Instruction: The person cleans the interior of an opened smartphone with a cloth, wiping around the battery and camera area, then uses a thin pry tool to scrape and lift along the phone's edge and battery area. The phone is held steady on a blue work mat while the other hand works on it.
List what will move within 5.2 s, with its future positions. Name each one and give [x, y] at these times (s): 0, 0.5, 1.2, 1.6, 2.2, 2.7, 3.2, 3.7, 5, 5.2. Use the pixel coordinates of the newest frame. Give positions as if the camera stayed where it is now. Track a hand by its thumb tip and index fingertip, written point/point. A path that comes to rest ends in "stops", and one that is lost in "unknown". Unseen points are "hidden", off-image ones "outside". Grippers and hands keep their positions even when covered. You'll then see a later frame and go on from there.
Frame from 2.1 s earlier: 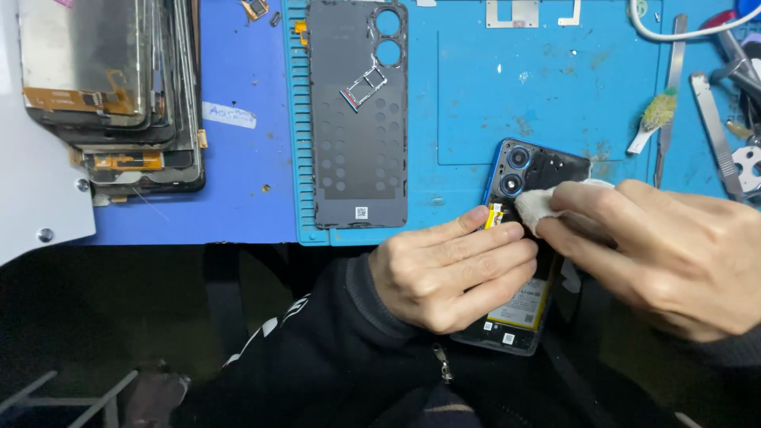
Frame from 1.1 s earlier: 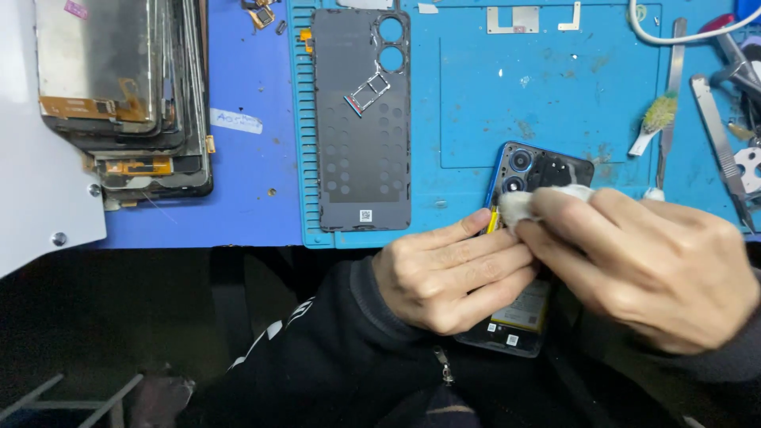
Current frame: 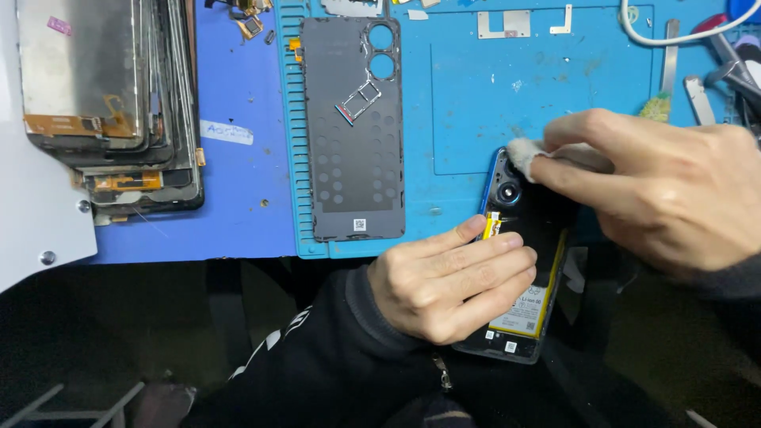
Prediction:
opened smartphone with yellow-edged battery: [520, 256] [519, 254] [548, 257] [586, 252] [622, 209] [622, 217] [583, 227] [563, 232] [557, 231] [551, 228]
frayed white cleaning cloth: [549, 158] [601, 173] [728, 196] outside outside outside [719, 203] [692, 239] [668, 227] [650, 219]
left hand: [498, 276]/[524, 267] [502, 276]/[525, 266] [513, 316]/[549, 309] [546, 310]/[578, 294] [549, 236]/[604, 191] [623, 280]/[664, 193] [662, 275]/[670, 243] [613, 287]/[632, 276] [595, 299]/[618, 285] [588, 302]/[615, 284]
right hand: [606, 175]/[530, 152] [647, 213]/[577, 172] [721, 229]/[732, 180] outside outside outside [676, 208]/[683, 189] [698, 261]/[674, 216] [659, 233]/[643, 196] [653, 226]/[637, 194]

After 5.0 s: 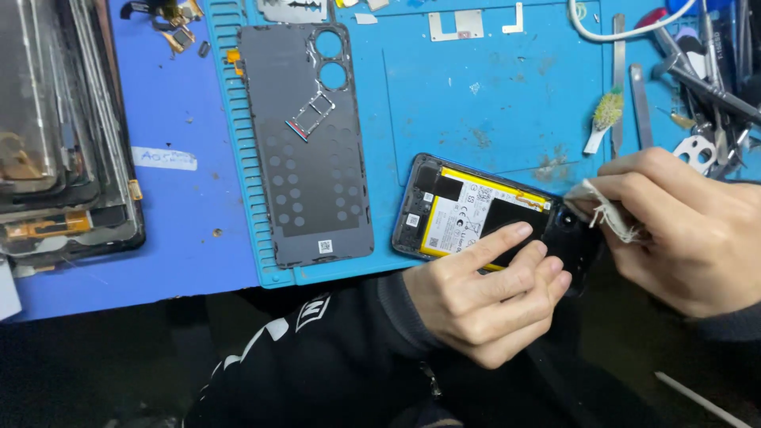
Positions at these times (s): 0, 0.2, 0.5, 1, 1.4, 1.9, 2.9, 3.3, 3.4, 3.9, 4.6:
opened smartphone with yellow-edged battery: [497, 224] [491, 220] [493, 220] [493, 221] [493, 225] [495, 225] [506, 229] [508, 231] [497, 228] [505, 238] [496, 237]
frayed white cleaning cloth: [603, 209] [586, 203] [589, 198] [528, 178] [567, 192] [539, 180] [522, 192] [561, 200] [505, 178] [518, 183] [468, 160]
left hand: [537, 289]/[556, 274] [530, 293]/[554, 273] [529, 294]/[553, 273] [531, 305]/[549, 275] [531, 305]/[546, 276] [538, 302]/[555, 276] [547, 296]/[573, 274] [537, 304]/[569, 278] [532, 301]/[565, 277] [535, 320]/[553, 291] [532, 326]/[537, 306]
right hand: [596, 215]/[577, 181] [590, 209]/[572, 179] [585, 205]/[571, 176] [542, 186]/[530, 162] [563, 199]/[552, 169] [554, 189]/[540, 164] [538, 195]/[538, 169] [542, 196]/[540, 170] [513, 183]/[507, 159] [510, 186]/[501, 155] [483, 177]/[471, 148]

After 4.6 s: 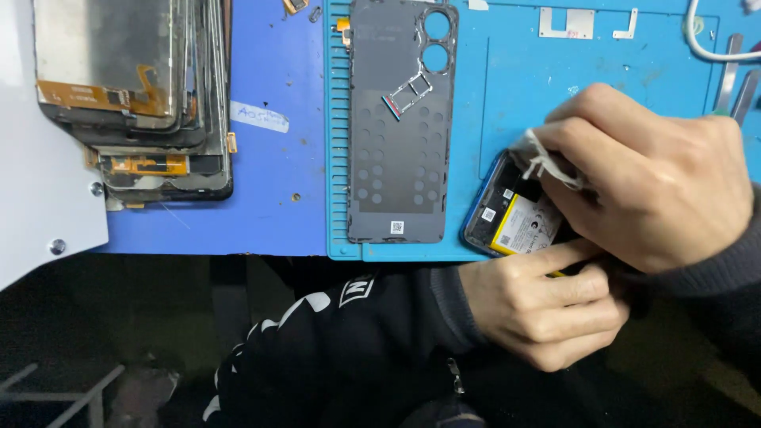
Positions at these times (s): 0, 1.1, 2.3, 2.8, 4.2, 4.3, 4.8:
frayed white cleaning cloth: [545, 158] [515, 160] [580, 180] [575, 173] [542, 160] [561, 170] [559, 164]
left hand: [587, 329]/[595, 310] [593, 324]/[606, 299] [594, 328]/[611, 306] [593, 326]/[609, 307] [590, 319]/[614, 303] [591, 323]/[616, 303] [591, 324]/[611, 306]
right hand: [554, 178]/[552, 146] [533, 163]/[512, 142] [565, 183]/[566, 158] [562, 179]/[565, 158] [546, 176]/[550, 151] [548, 178]/[557, 157] [549, 173]/[566, 159]

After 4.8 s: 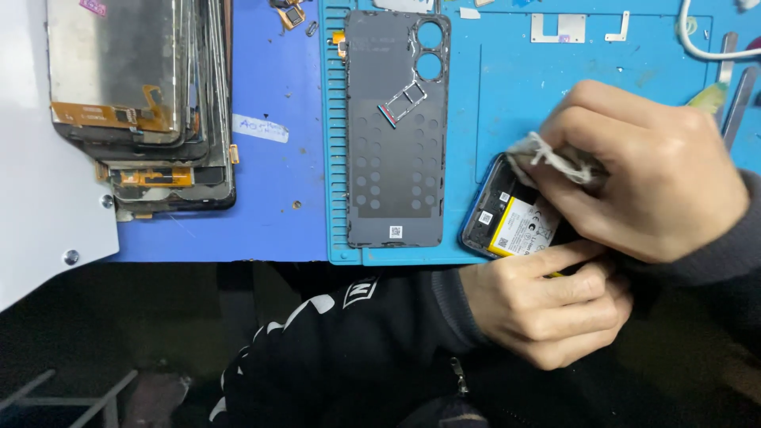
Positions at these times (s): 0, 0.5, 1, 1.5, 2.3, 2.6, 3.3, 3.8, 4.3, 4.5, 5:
opened smartphone with yellow-edged battery: [559, 238] [558, 240] [558, 241] [561, 242] [562, 244] [558, 240] [562, 230] [579, 239] [585, 240] [584, 240] [579, 246]
frayed white cleaning cloth: [552, 159] [536, 154] [537, 157] [561, 172] [577, 176] [600, 178] outside outside outside outside outside
left hand: [588, 319]/[606, 300] [586, 320]/[608, 299] [588, 325]/[598, 306] [591, 327]/[603, 304] [589, 325]/[611, 303] [588, 321]/[609, 302] [591, 304]/[617, 292] [611, 296]/[650, 296] [627, 302]/[653, 297] [622, 304]/[652, 297] [621, 308]/[649, 303]
right hand: [542, 168]/[558, 154] [520, 168]/[544, 149] [529, 171]/[546, 153] [547, 182]/[558, 156] [559, 191]/[584, 168] [567, 193]/[587, 175] unknown

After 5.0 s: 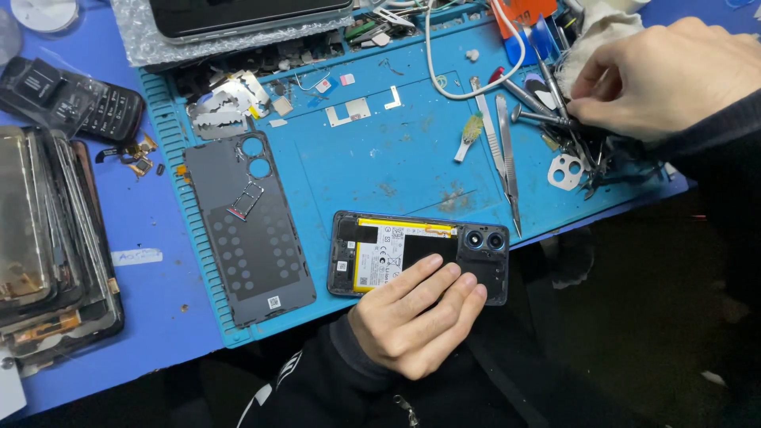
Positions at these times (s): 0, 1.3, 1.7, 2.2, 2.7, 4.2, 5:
opened smartphone with yellow-edged battery: [419, 258] [406, 257] [404, 265] stops
dark tweezers with silver tips (pry tool): hidden hidden [416, 179] [413, 201] [425, 198] [423, 197] [436, 197]
left hand: [467, 295]/[477, 285] [446, 313]/[448, 293] [443, 332]/[445, 304] [449, 341]/[442, 308] [447, 339]/[441, 305] stops

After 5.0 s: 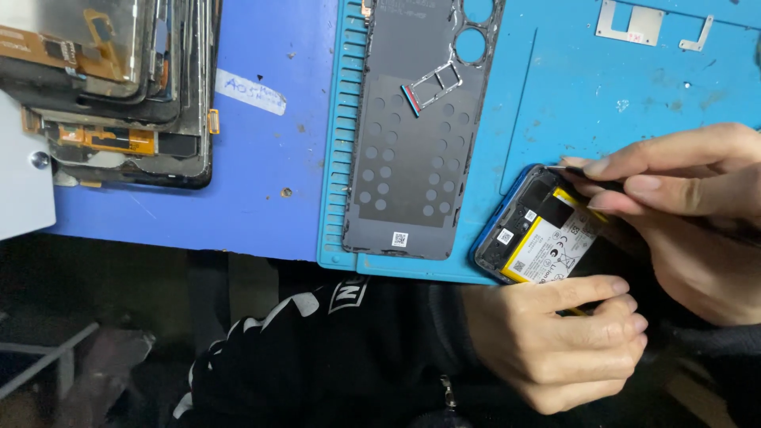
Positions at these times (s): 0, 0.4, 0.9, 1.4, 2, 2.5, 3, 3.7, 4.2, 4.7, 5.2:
dark tweezers with silver tips (pry tool): [660, 197] [680, 183] [664, 192] [663, 205] [679, 196] [706, 219] [705, 190] [667, 216] [667, 220] [681, 219] [648, 241]
left hand: [592, 368]/[620, 344] [596, 375]/[621, 342] [603, 372]/[620, 344] [603, 374]/[622, 344] [605, 376]/[621, 344] [604, 369]/[626, 341] [593, 363]/[618, 335] [583, 367]/[592, 350] [592, 372]/[589, 355] [597, 372]/[589, 356] [594, 367]/[586, 351]
right hand: [625, 181]/[602, 181] [627, 180]/[622, 180] [619, 180]/[623, 180] [621, 182]/[603, 185] [643, 180]/[643, 169] [630, 214]/[656, 175] [697, 189]/[653, 191] [638, 196]/[634, 208] [623, 189]/[637, 202] [646, 216]/[643, 219] [606, 206]/[617, 228]

